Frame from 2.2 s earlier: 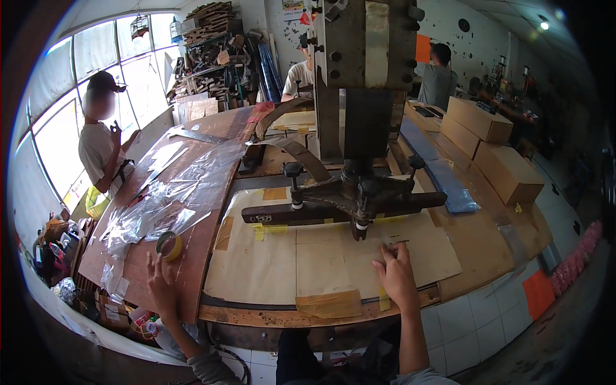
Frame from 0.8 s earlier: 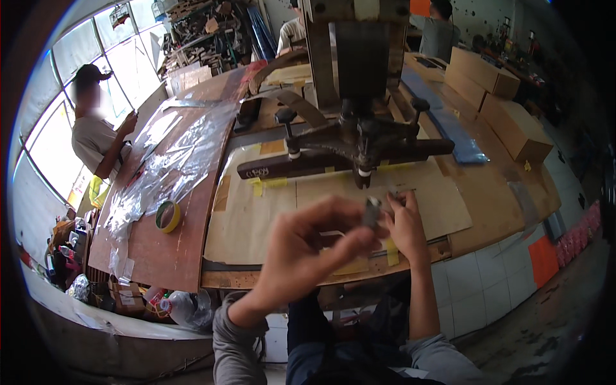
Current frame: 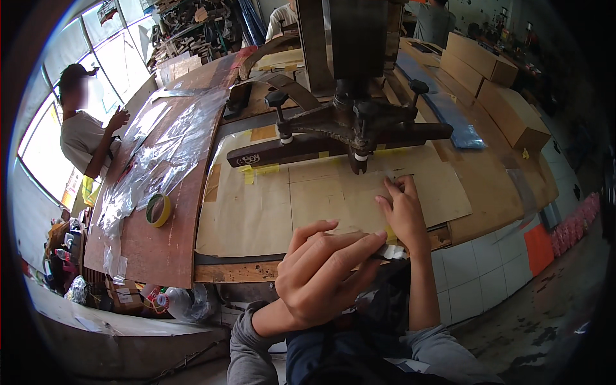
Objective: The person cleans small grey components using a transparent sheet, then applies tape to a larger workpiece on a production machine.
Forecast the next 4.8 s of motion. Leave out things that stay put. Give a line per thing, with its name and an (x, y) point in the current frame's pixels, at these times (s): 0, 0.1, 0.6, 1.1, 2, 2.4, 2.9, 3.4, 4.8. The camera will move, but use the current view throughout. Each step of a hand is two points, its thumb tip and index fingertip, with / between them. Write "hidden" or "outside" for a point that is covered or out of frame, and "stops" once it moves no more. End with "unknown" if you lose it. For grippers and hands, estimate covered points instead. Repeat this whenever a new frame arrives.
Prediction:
small grey metal block: (390, 252) (394, 255) (394, 259) (359, 216) outside outside (266, 37) (189, 93) (184, 112)
left hand: (370, 253)/(378, 233) (371, 257)/(377, 235) (373, 262)/(369, 266) (342, 222)/(341, 217) outside outside (269, 44)/(265, 34) (197, 98)/(196, 92) (185, 119)/(185, 109)

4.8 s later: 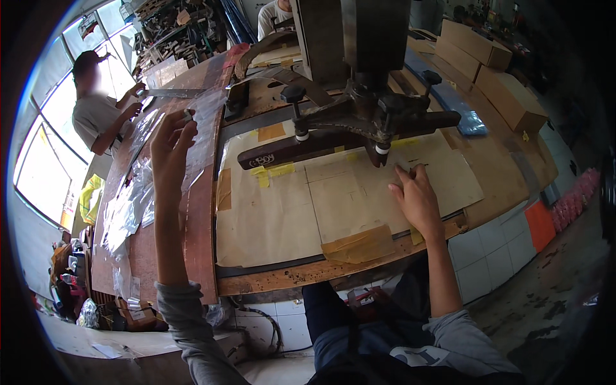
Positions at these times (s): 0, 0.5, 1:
small grey metal block: (189, 116) (235, 100) (263, 134)
left hand: (191, 123)/(189, 112) (235, 108)/(234, 98) (257, 141)/(260, 131)
right hand: (392, 187)/(400, 168) (406, 194)/(410, 173) (424, 204)/(426, 186)

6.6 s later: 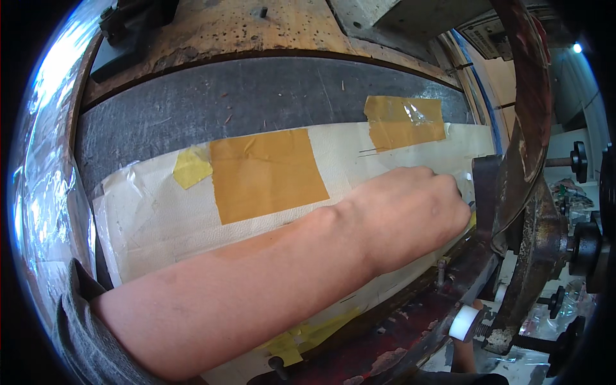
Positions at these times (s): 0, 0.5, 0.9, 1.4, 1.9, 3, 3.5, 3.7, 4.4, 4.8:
small grey metal block: hidden hidden hidden (433, 237) hidden hidden outside outside outside outside
left hand: (421, 224)/(431, 221) (426, 228)/(430, 224) (425, 226)/(422, 221) (416, 230)/(440, 226) (432, 230)/(431, 217) (393, 211)/(418, 189) outside outside outside outside/(395, 384)

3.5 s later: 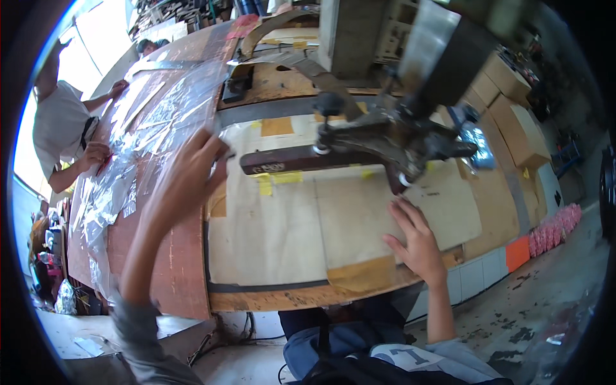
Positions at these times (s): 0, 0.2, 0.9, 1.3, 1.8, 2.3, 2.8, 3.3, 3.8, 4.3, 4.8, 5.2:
small grey metal block: (229, 154) (311, 300) (349, 325) (351, 324) (372, 338) (380, 332) (381, 323) (387, 312) (385, 327) (385, 328) (391, 298) (397, 299)
small transparent plastic sheet: hidden hidden (371, 288) (363, 284) (376, 317) (376, 314) (379, 306) (380, 295) (381, 308) (370, 318) (357, 332) (354, 326)
left hand: (219, 162)/(222, 151) (300, 305)/(306, 293) (350, 327)/(354, 317) (354, 327)/(358, 319) (369, 334)/(360, 326) (384, 331)/(374, 326) (380, 323)/(375, 317) (383, 314)/(378, 314) (382, 327)/(375, 326) (358, 322)/(353, 316) (336, 304)/(334, 288) (333, 301)/(335, 287)
right hand: (387, 236)/(394, 206) (389, 242)/(397, 218) (368, 322)/(375, 304) (360, 336)/(370, 313) (381, 336)/(383, 321) (383, 335)/(385, 332) (388, 326)/(389, 320) (393, 319)/(395, 305) (394, 331)/(393, 320) (390, 330)/(391, 322) (393, 300)/(389, 290) (364, 315)/(368, 308)

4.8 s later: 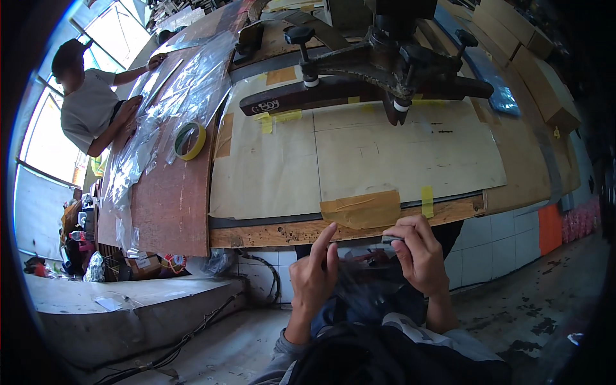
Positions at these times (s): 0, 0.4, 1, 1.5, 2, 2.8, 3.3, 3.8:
small grey metal block: (391, 240) (398, 242) (408, 244) (386, 269) (402, 273) (386, 270) stops
small transparent plastic sheet: (354, 279) (353, 274) (361, 280) (377, 287) (392, 297) (387, 296) (384, 298) (381, 303)
left hand: (334, 245)/(330, 223) (333, 243)/(334, 226) (342, 256)/(338, 244) (376, 268)/(372, 263) (394, 283)/(383, 261) (379, 273)/(380, 257) (395, 277)/(396, 264) (388, 281)/(392, 263)
right hand: (393, 242)/(390, 230) (362, 259)/(369, 252) (405, 249)/(405, 243) (387, 278)/(395, 255) (405, 277)/(417, 261) (400, 280)/(409, 273) (402, 271)/(407, 269) (395, 274)/(403, 271)

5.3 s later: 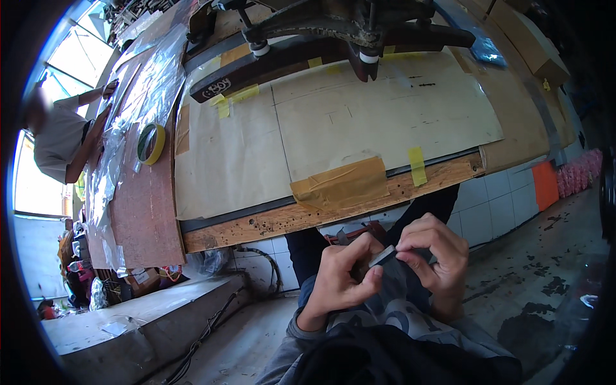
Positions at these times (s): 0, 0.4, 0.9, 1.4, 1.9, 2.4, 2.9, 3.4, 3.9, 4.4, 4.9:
small grey metal block: (382, 257) (383, 251) (383, 261) (377, 265) (378, 268) (380, 265) (384, 266) (383, 266) (389, 266) (387, 259) (390, 245)
small transparent plastic sheet: (390, 284) (390, 281) (394, 284) (388, 290) (381, 294) (384, 294) (397, 276) (405, 275) (410, 255) (403, 252) (391, 241)
left hand: (380, 269)/(376, 258) (387, 253)/(381, 248) (388, 266)/(384, 261) (378, 276)/(380, 267) (383, 282)/(379, 266) (390, 278)/(383, 263) (391, 283)/(389, 270) (393, 277)/(389, 257) (393, 268)/(388, 259) (387, 261)/(383, 249) (385, 253)/(379, 249)
right hand: (393, 259)/(404, 244) (399, 255)/(406, 252) (403, 256)/(408, 254) (404, 248)/(410, 238) (394, 275)/(392, 258) (391, 269)/(398, 263) (409, 237)/(414, 234) (421, 252)/(419, 254) (441, 231)/(437, 235) (420, 263)/(420, 269) (403, 256)/(406, 243)

